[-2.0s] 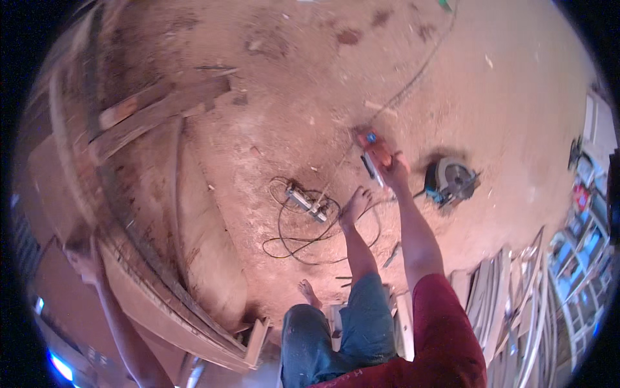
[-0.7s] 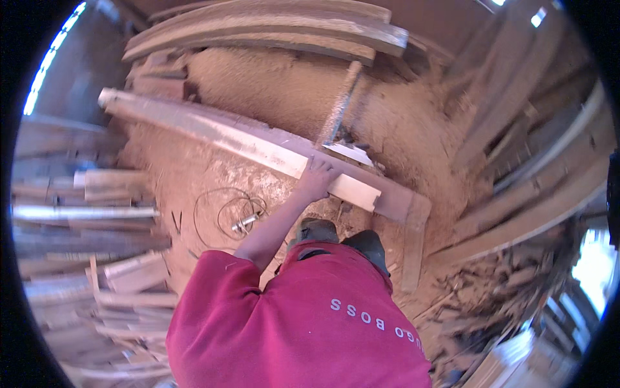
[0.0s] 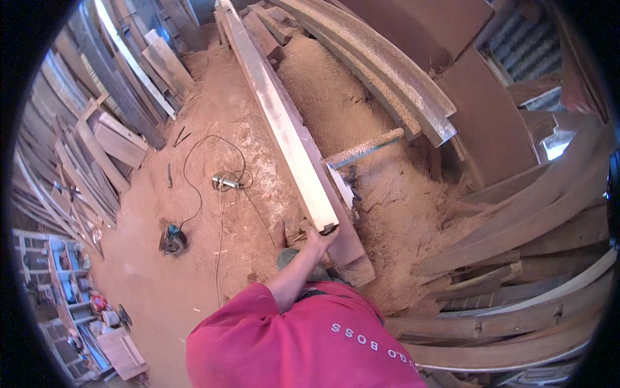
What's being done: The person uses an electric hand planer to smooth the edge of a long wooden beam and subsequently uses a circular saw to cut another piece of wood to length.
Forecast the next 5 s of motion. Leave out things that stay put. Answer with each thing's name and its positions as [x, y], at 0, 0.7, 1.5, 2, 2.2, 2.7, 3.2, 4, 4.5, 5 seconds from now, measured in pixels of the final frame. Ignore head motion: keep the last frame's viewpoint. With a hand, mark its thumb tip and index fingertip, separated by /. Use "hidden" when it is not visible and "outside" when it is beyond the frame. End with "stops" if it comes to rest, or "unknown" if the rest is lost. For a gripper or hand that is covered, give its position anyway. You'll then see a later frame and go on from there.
orange electric hand planer: hidden hidden [419, 304] [338, 235] [339, 247] [301, 168] [312, 192] [293, 150] [267, 89] [288, 132]
long pale wooden beam with mortise: [283, 131] [290, 65] [292, 146] [272, 118] stops
black planer power cord: [260, 215] [260, 215] [260, 215] [260, 215] [260, 215] [268, 206] [285, 239] [316, 233] [282, 181] [256, 223]
left hand: [305, 220]/[322, 213] [260, 145]/[321, 128] [307, 224]/[324, 227] [268, 196]/[288, 197] [271, 191]/[293, 193] [272, 195]/[296, 198] [291, 242]/[293, 246] [311, 256]/[325, 256] [279, 206]/[290, 210] [250, 235]/[252, 238]
right hand: [395, 299]/[388, 303] [419, 295]/[411, 298] [446, 309]/[431, 305] [351, 247]/[347, 256] [349, 263]/[346, 267] [303, 168]/[306, 171] [318, 197]/[323, 187] [298, 152]/[301, 163] [267, 82]/[272, 95] [291, 127]/[294, 125]

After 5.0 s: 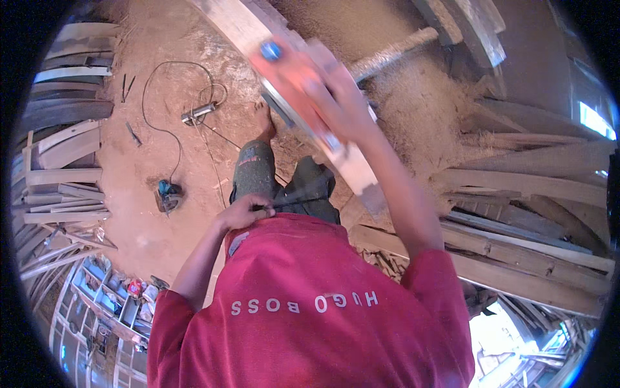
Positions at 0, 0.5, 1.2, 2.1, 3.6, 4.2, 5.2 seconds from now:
orange electric hand planer: [295, 87] [375, 205] [279, 59] [340, 149] outside hidden hidden
black planer power cord: [276, 206] [321, 244] [275, 197] [301, 215] [176, 46] [150, 9] hidden
left hand: [272, 216]/[274, 215] [299, 239]/[305, 232] [266, 211]/[270, 206] [283, 213]/[288, 210] [200, 97]/[208, 92] [174, 59]/[183, 53] [134, 9]/[142, 7]
right hand: [304, 82]/[299, 64] [392, 230]/[384, 224] [278, 49]/[276, 59] [358, 175]/[352, 169] outside unknown

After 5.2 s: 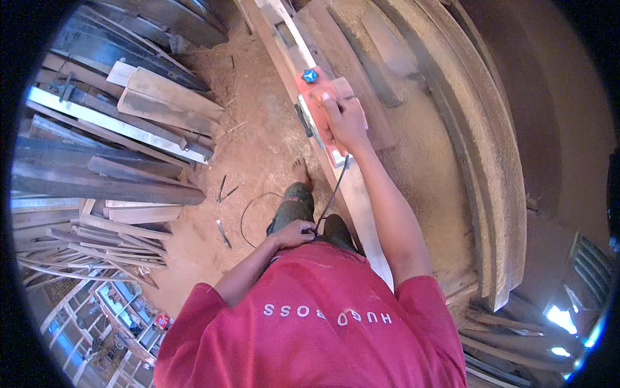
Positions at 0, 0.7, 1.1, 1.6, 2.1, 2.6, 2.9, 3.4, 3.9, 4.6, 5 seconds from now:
orange electric hand planer: [325, 112] [294, 54] [273, 15] outside outside [303, 62] [273, 10] outside outside [292, 46] outside
black planer power cord: [318, 223] [304, 189] [296, 165] [287, 130] [259, 104] [271, 187] [258, 172] [272, 127] [255, 132] [260, 176] [256, 148]
left hand: [312, 238]/[317, 234] [287, 184]/[286, 179] [277, 140]/[276, 140] [263, 83]/[264, 82] [224, 53]/[237, 56] [244, 112]/[246, 125] [230, 100]/[236, 111] [233, 64]/[241, 70] [220, 69]/[230, 76] [240, 107]/[243, 119] [227, 81]/[234, 89]
right hand: [325, 96]/[323, 102] [292, 48]/[298, 44] [272, 7]/[278, 24] outside outside [308, 63]/[312, 83] [275, 8]/[280, 21] outside outside [296, 50]/[301, 61] outside

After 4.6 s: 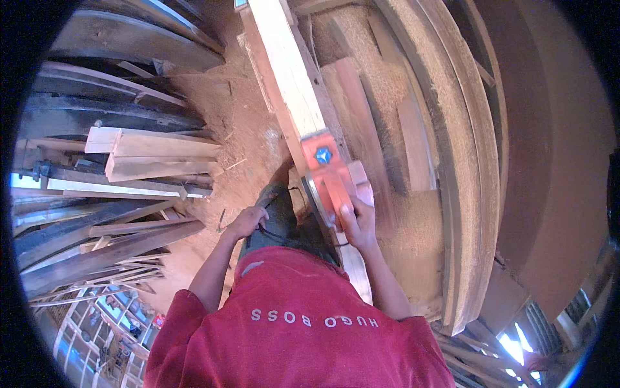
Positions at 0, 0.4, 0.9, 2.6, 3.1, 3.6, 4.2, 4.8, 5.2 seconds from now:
orange electric hand planer: [331, 182] [291, 59] outside hidden hidden [290, 341] [303, 331] [316, 321] [316, 300]
long pale wooden beam with mortise: [353, 264] [353, 264] [353, 264] [372, 309] [364, 313] [348, 320] outside [163, 377] [149, 368]
black planer power cord: [266, 227] [256, 185] [253, 144] [308, 225] stops
left hand: [263, 212]/[265, 221] [243, 176]/[251, 185] [238, 144]/[249, 149] [368, 246]/[358, 249] [349, 249]/[343, 248] [322, 266]/[327, 251] [204, 348]/[198, 329] [153, 381]/[133, 368] [150, 387]/[135, 379]
right hand: [339, 207]/[338, 202] [290, 58]/[292, 66] outside [255, 317]/[256, 315] [269, 328]/[269, 326] [293, 340]/[294, 338] [321, 325]/[322, 323] [315, 321]/[317, 319] [314, 301]/[323, 298]

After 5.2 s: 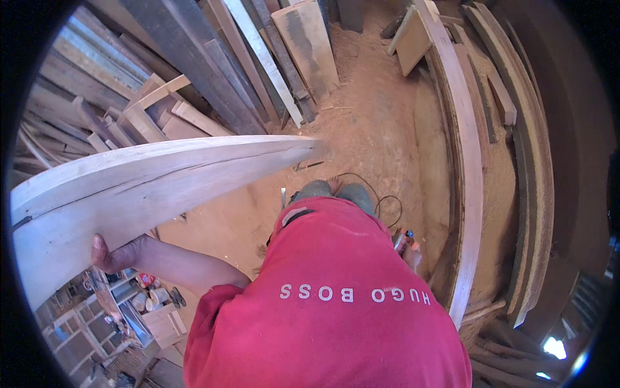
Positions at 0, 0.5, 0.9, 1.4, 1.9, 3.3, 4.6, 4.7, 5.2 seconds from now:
orange electric hand planer: [407, 244] [406, 240] [387, 260] hidden hidden [278, 239] [329, 281] [328, 280] [322, 282]
long pale wooden beam with mortise: [140, 189] [119, 166] [128, 100] [142, 63] [151, 36] hidden hidden hidden hidden
left hand: [96, 243]/[80, 217] [102, 207]/[85, 179] [127, 134]/[114, 108] [138, 84]/[140, 69] [170, 37]/[133, 41] [427, 255]/[432, 255] [447, 325]/[459, 330] [449, 325]/[460, 331] [457, 321]/[468, 325]
right hand: [406, 243]/[412, 246] [405, 237]/[411, 240] [381, 257]/[383, 256] [356, 253]/[360, 260] [348, 233]/[352, 238] [284, 250]/[277, 242] [331, 278]/[327, 279] [326, 278]/[324, 278] [319, 280]/[317, 280]

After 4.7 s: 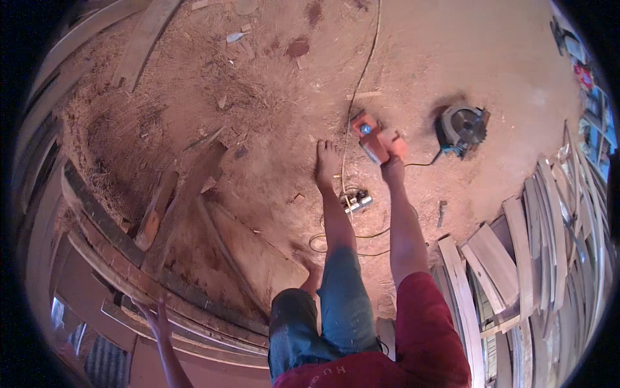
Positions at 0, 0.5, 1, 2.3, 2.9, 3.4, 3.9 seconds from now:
orange electric hand planer: [377, 140] [380, 117] [363, 131] stops
long sawdust-covered wooden beam: [206, 314] [206, 314] [206, 314] [206, 314] [206, 314] [238, 361] [227, 349]
left hand: [159, 296]/[134, 292] [166, 312]/[143, 305] [182, 291]/[146, 282] [291, 362]/[291, 355] [269, 370]/[270, 365] [242, 363]/[239, 363] [244, 354]/[234, 354]
right hand: [387, 159]/[389, 151] [392, 134]/[393, 126] [353, 206]/[356, 203] [194, 329]/[191, 325] [237, 328]/[233, 323] [267, 342]/[262, 338] [245, 344]/[241, 341]

